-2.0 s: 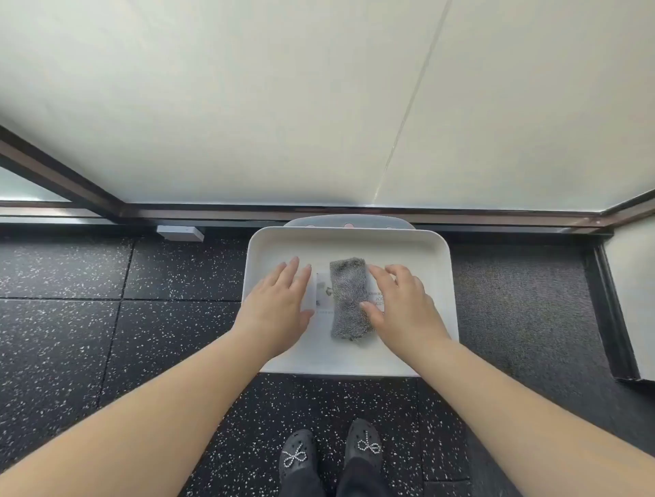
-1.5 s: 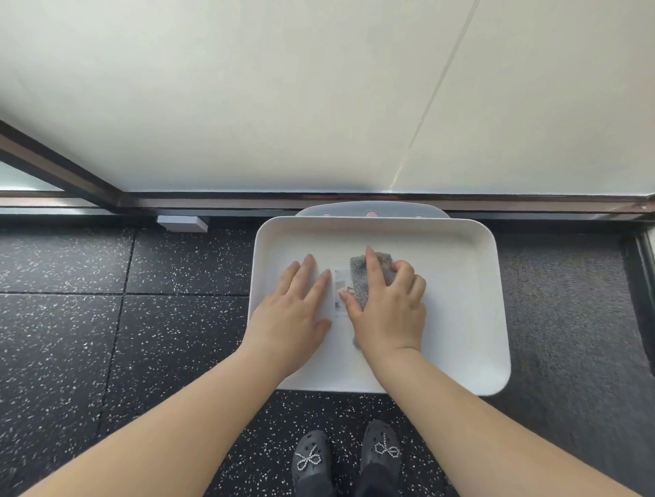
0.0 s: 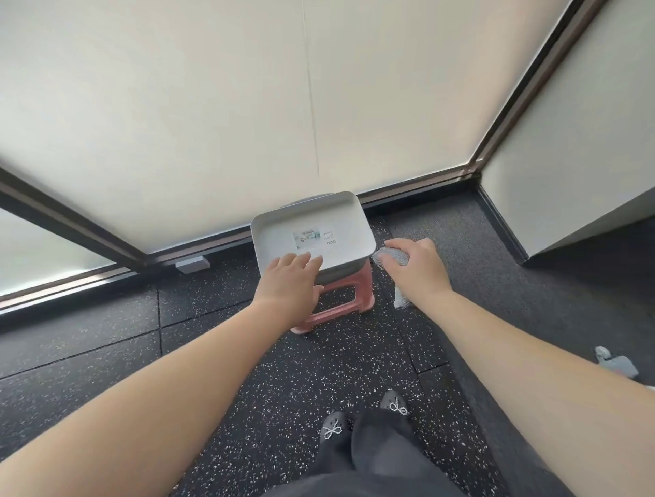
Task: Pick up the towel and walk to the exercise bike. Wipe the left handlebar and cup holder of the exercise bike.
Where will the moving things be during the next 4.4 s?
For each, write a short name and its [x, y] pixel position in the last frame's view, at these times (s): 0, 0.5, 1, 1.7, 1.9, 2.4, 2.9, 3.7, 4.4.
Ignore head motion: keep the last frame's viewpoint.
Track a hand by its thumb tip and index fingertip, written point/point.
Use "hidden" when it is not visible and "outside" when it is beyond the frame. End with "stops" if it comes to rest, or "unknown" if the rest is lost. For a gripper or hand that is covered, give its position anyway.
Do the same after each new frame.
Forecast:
gray towel: [396, 274] [547, 392] outside outside outside hidden hidden hidden hidden
left hand: [323, 281]/[321, 250] [434, 382]/[434, 334] outside/[639, 474] outside outside outside unknown
right hand: [382, 251]/[386, 241] [532, 362]/[530, 340] outside outside outside unknown

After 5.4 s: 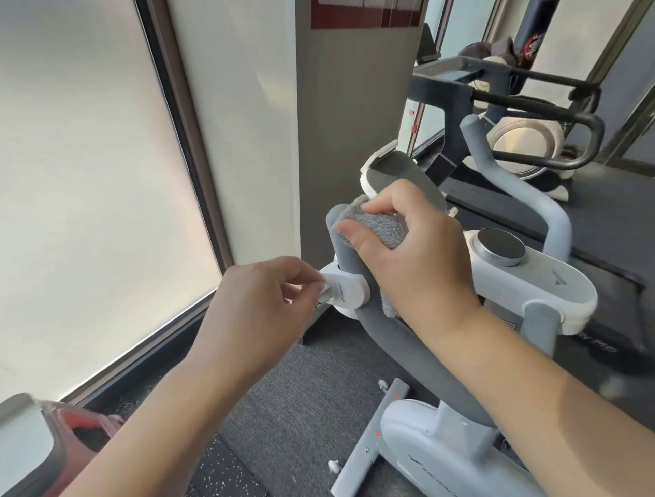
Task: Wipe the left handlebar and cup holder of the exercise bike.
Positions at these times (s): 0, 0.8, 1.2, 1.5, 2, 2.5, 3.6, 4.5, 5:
gray towel: [383, 238] [403, 289] [413, 325] [444, 352] [496, 387] [543, 410] [581, 340] [579, 368] [584, 384]
left hand: [319, 284]/[328, 286] [338, 294]/[343, 262] [340, 320]/[342, 260] [349, 324]/[338, 264] [398, 351]/[382, 290] [441, 368]/[431, 341] [479, 385]/[474, 370] [477, 385]/[477, 372] [460, 372]/[467, 360]
right hand: [340, 218]/[370, 213] [358, 283]/[372, 274] [374, 326]/[384, 315] [408, 362]/[411, 347] [474, 402]/[459, 372] [522, 430]/[501, 402] [560, 343]/[544, 333] [547, 373]/[529, 356] [534, 377]/[524, 357]

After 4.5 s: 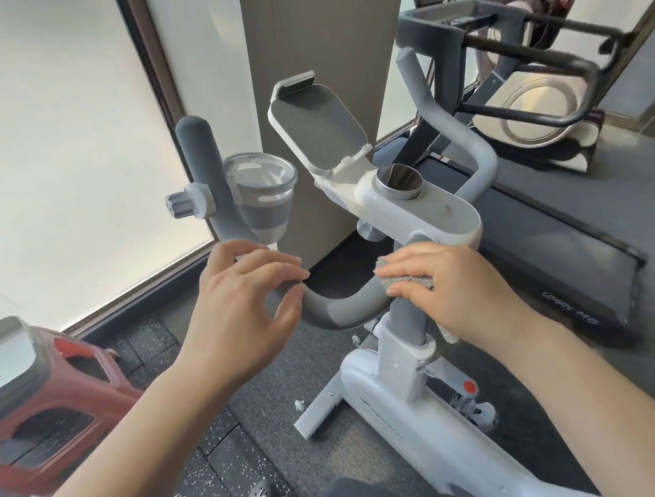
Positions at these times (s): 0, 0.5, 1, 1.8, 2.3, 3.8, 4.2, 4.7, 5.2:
gray towel: [414, 283] [388, 286] [301, 199] [265, 177] [292, 198] [344, 268] [363, 277] [392, 271] [431, 238]
left hand: [299, 285]/[308, 278] [276, 270]/[290, 262] [206, 209]/[216, 195] [189, 184]/[185, 146] [194, 209]/[187, 163] [264, 270]/[268, 240] [297, 281]/[299, 267] [315, 293]/[310, 274] [324, 299]/[321, 284]
right hand: [387, 288]/[373, 271] [352, 281]/[342, 262] [266, 168]/[262, 151] [228, 154]/[220, 146] [264, 166]/[265, 158] [306, 282]/[308, 268] [327, 300]/[326, 283] [360, 281]/[340, 277] [404, 239]/[386, 240]

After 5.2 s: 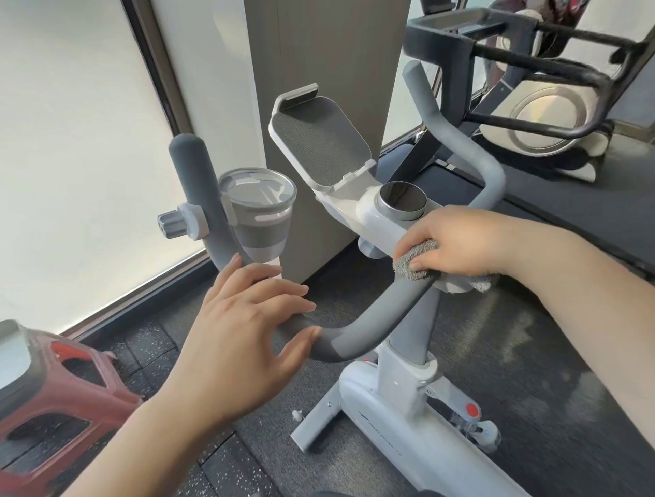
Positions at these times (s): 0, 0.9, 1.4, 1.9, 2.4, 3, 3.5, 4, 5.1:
gray towel: [435, 264] [442, 311] [431, 347] [416, 335] [394, 362] [330, 399] [284, 400] [216, 339] [187, 317]
left hand: [319, 332]/[317, 313] [317, 333]/[315, 315] [320, 333]/[315, 317] [320, 332]/[316, 317] [301, 340]/[310, 312] [251, 333]/[274, 301] [202, 291]/[222, 272] [159, 236]/[173, 212] [167, 235]/[172, 227]
right hand: [407, 264]/[388, 265] [432, 264]/[414, 263] [444, 302]/[424, 303] [438, 281]/[431, 285] [416, 309]/[411, 318] [366, 355]/[374, 360] [328, 350]/[330, 364] [259, 297]/[248, 302] [220, 267]/[214, 260]

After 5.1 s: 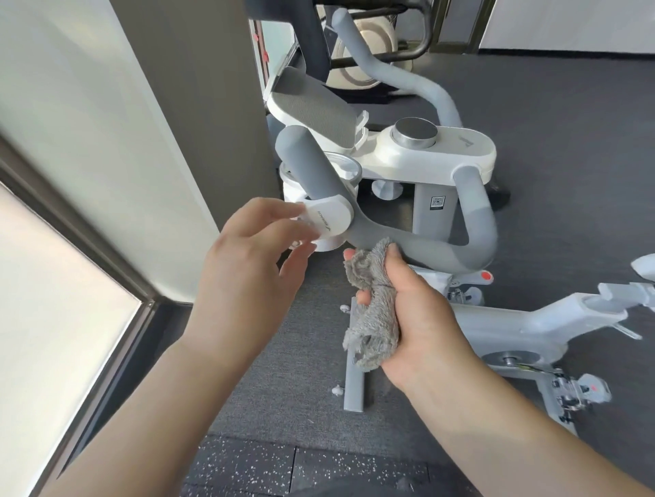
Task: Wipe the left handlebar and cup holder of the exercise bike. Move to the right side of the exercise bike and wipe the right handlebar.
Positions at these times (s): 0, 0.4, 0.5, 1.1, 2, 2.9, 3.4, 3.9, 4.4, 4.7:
gray towel: [375, 304] [404, 240] [406, 206] [354, 147] [321, 137] [450, 224] [647, 452] outside outside outside
left hand: [304, 246]/[310, 233] [307, 245]/[312, 231] [307, 246]/[312, 229] [305, 247]/[310, 233] [303, 242]/[309, 237] [360, 287]/[360, 262] [502, 420]/[491, 391] outside/[633, 477] outside outside
right hand: [382, 242]/[354, 245] [372, 172]/[385, 174] [367, 148]/[377, 140] [282, 138]/[302, 179] [264, 116]/[262, 134] [414, 178]/[406, 165] [593, 405]/[586, 394] outside outside outside

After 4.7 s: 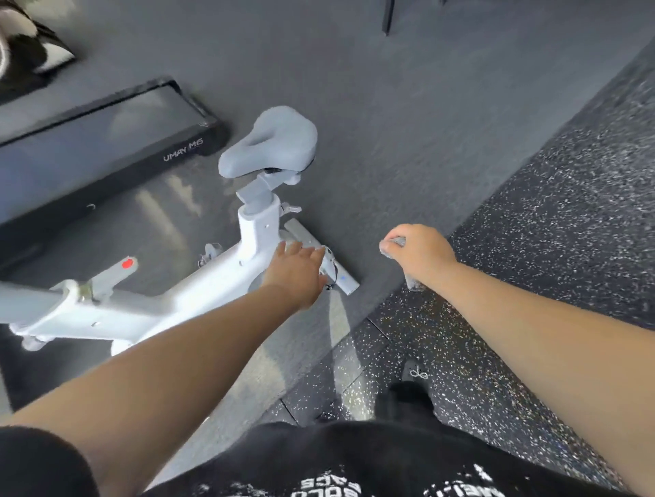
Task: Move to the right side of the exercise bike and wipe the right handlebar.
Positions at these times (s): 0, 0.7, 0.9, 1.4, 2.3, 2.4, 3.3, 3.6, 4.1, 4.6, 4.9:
gray towel: [404, 258] [449, 174] [441, 150] [412, 105] [304, 53] [291, 53] [148, 42] [119, 59] [58, 85] outside outside
left hand: [326, 273]/[323, 242] [388, 162]/[382, 134] [382, 132]/[374, 107] [355, 109]/[343, 88] [265, 78]/[246, 72] [252, 76]/[234, 74] [133, 74]/[107, 75] [117, 90]/[89, 95] [54, 112]/[25, 120] [7, 143]/outside outside
right hand: [385, 242]/[388, 244] [437, 162]/[433, 166] [428, 139]/[425, 145] [397, 96]/[397, 103] [293, 51]/[293, 58] [279, 50]/[279, 58] [137, 43]/[140, 51] [109, 61]/[113, 68] [45, 88]/[50, 95] outside outside

